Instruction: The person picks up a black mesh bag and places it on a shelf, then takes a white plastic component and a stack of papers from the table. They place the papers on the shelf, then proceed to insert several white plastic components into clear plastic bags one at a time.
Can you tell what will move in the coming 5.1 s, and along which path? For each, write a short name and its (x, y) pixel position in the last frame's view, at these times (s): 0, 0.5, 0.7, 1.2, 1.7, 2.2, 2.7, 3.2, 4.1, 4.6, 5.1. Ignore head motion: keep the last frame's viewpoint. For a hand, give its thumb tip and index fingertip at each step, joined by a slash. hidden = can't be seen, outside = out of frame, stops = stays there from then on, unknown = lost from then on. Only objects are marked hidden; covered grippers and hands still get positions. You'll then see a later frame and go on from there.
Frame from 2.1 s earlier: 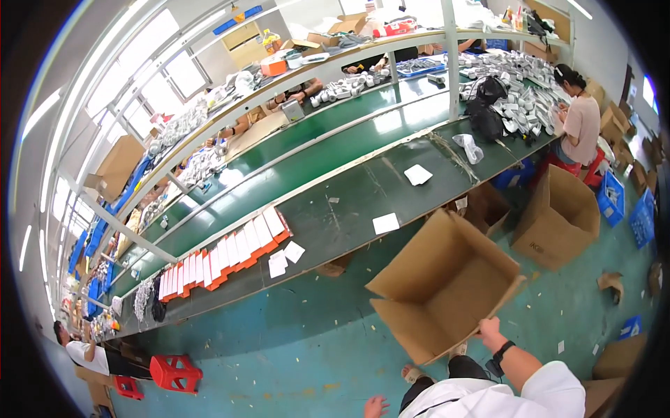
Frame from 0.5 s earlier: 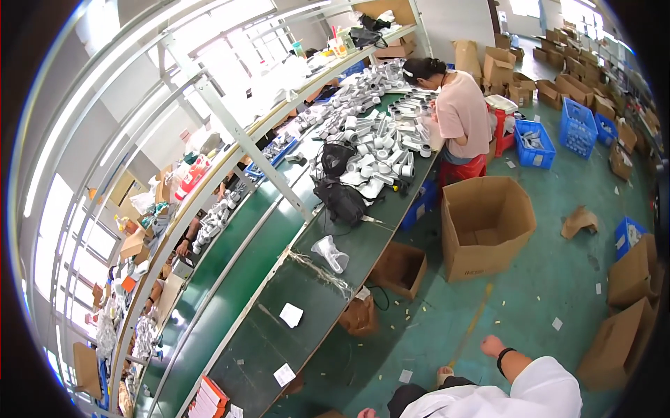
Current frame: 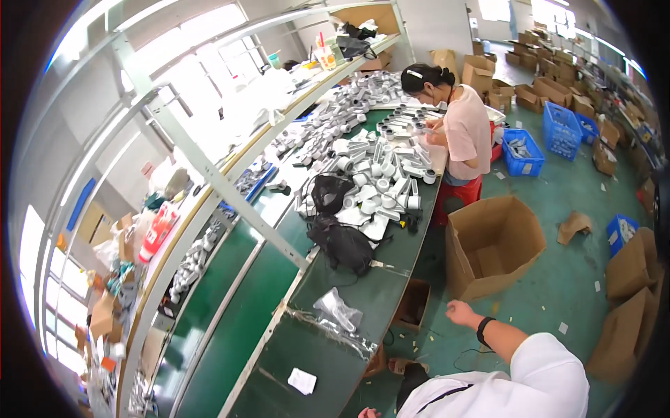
black mesh bag: (342, 243) (342, 243) (342, 243) (342, 243) (342, 243) (342, 243) (343, 246) (346, 245) (336, 235) (323, 196) (310, 159)
black headgear with straps and cable: (330, 193) (330, 193) (330, 193) (330, 193) (330, 191) (330, 191) (330, 213) (335, 207) (334, 198) (328, 168) (313, 126)
left hand: (369, 409)/(368, 406) (368, 402)/(368, 404) (370, 395)/(370, 396) (379, 387)/(380, 389) (362, 374)/(363, 376) (377, 392)/(378, 393) (388, 398)/(390, 399) (374, 401)/(376, 401) (328, 375)/(331, 375) (354, 409)/(357, 407) (380, 401)/(381, 399)
right hand: (447, 312)/(449, 306) (412, 240)/(420, 228) (403, 225)/(408, 210) (399, 218)/(400, 217) (339, 177)/(345, 171) (334, 199)/(337, 190) (348, 258)/(343, 230) (347, 252)/(347, 228) (333, 237)/(335, 222) (334, 191)/(331, 182) (332, 142)/(323, 140)

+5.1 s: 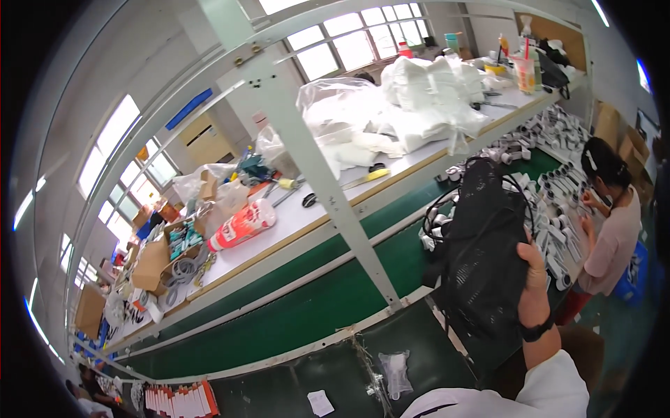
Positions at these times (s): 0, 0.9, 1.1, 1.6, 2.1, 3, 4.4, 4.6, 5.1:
black mesh bag: (483, 251) (439, 135) (401, 105) (340, 66) (301, 66) (300, 162) stops
black headgear with straps and cable: (510, 204) (466, 129) (453, 110) (418, 69) (368, 57) (344, 94) (344, 94) (344, 94) hidden
left hand: outside outside outside (352, 417)/(352, 416) (348, 416)/(349, 414) (338, 416)/(339, 415) (389, 396)/(370, 389) (396, 390)/(373, 381) (387, 392)/(374, 388)
right hand: (520, 245)/(506, 219) (486, 102)/(453, 100) (434, 80)/(421, 79) (355, 36)/(374, 38) (305, 35)/(337, 34) (344, 136)/(356, 132) (567, 317)/(560, 307) (599, 311)/(588, 305) (511, 340)/(507, 338)

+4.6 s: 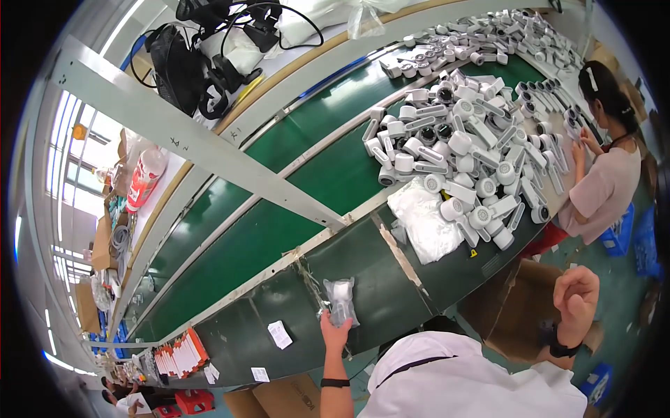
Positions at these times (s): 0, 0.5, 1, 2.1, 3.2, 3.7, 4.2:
white plastic component in clear bag: (340, 302) (335, 302) (270, 302) (247, 333) stops
small stack of white papers: (280, 334) (280, 334) (280, 334) (299, 331) (302, 337) (302, 337) (307, 340)
white paper leaflet: (260, 374) (260, 374) (260, 374) (260, 374) (267, 378) (267, 375) (287, 339)
left hand: (350, 319)/(327, 310) (342, 321)/(330, 317) (283, 318)/(277, 319) (298, 329)/(290, 335) (271, 376)/(269, 379) (271, 373)/(267, 374) (300, 343)/(294, 341)
right hand: (575, 302)/(563, 278) (462, 286)/(458, 283) (430, 280)/(429, 279) (414, 284)/(412, 284) (410, 278)/(410, 280) (404, 281)/(404, 282) (402, 286)/(402, 287)

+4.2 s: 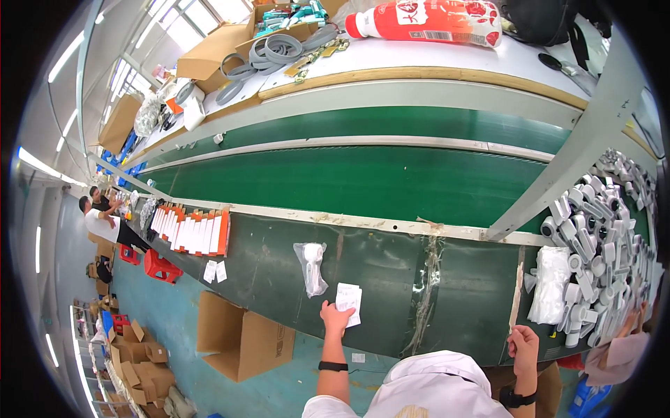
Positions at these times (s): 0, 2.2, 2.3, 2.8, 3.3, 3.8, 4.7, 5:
small stack of white papers: (351, 305) outside outside outside outside (324, 411) (330, 318) (358, 245)
white paper leaflet: (348, 300) outside outside outside (327, 417) (318, 411) (331, 333) (362, 262)
white paper leaflet: (358, 357) (358, 357) (358, 357) (358, 357) (366, 356) (325, 405) (330, 325) (360, 253)
left hand: (353, 309)/(344, 302) outside outside outside outside (321, 415)/(324, 407) (330, 343)/(329, 311) (356, 273)/(349, 223)
right hand: (515, 330)/(513, 330) (421, 399)/(421, 397) (391, 392)/(393, 390) (365, 364)/(370, 353) (369, 361)/(371, 359) (328, 410)/(332, 403) (485, 405)/(488, 405) (481, 393)/(482, 393)

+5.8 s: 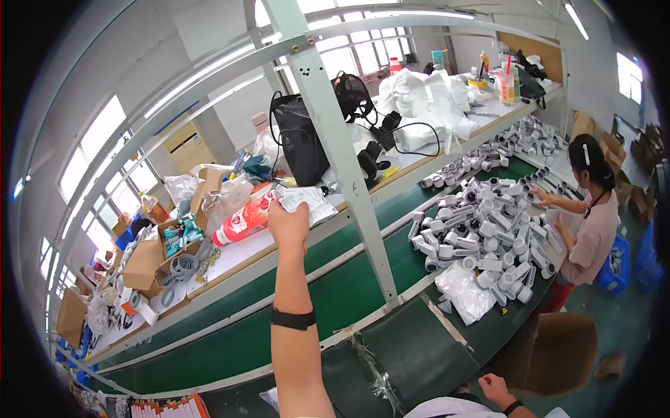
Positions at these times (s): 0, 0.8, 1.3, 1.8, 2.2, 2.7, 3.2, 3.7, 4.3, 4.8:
red and white drink bottle: (245, 219) (245, 219) (245, 219) (245, 219) (241, 206) (267, 198) (269, 198) (264, 204) (256, 206) (251, 206)
left hand: (304, 202)/(282, 198) (297, 197)/(271, 187) (308, 205)/(297, 206) (292, 221)/(268, 195) (251, 224)/(233, 201) (270, 219)/(256, 185) (272, 224)/(257, 184) (313, 214)/(312, 204) (294, 223)/(290, 208) (382, 362)/(382, 360)
right hand: (481, 380)/(484, 380) (481, 360)/(484, 360) stops

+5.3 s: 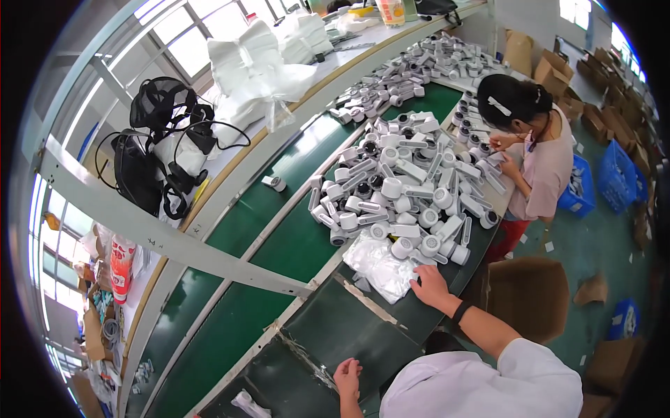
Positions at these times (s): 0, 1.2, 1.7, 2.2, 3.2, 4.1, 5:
single clear plastic bag: hidden hidden hidden (389, 299) (385, 303) (353, 340) (350, 353)
white plastic handheld fan component: (412, 252) (412, 252) (412, 252) (412, 252) (412, 252) (414, 257) (398, 291)
left hand: (353, 361)/(353, 358) (356, 342)/(359, 339) (350, 353)/(352, 351) (358, 339)/(359, 335) (374, 304)/(372, 299) (329, 325)/(327, 322) (339, 334)/(338, 332)
right hand: (412, 283)/(415, 270) (385, 293)/(403, 276) (393, 292)/(401, 297) (394, 302)/(399, 296) (399, 302)/(402, 299) (424, 272)/(426, 258) (417, 294)/(401, 302)

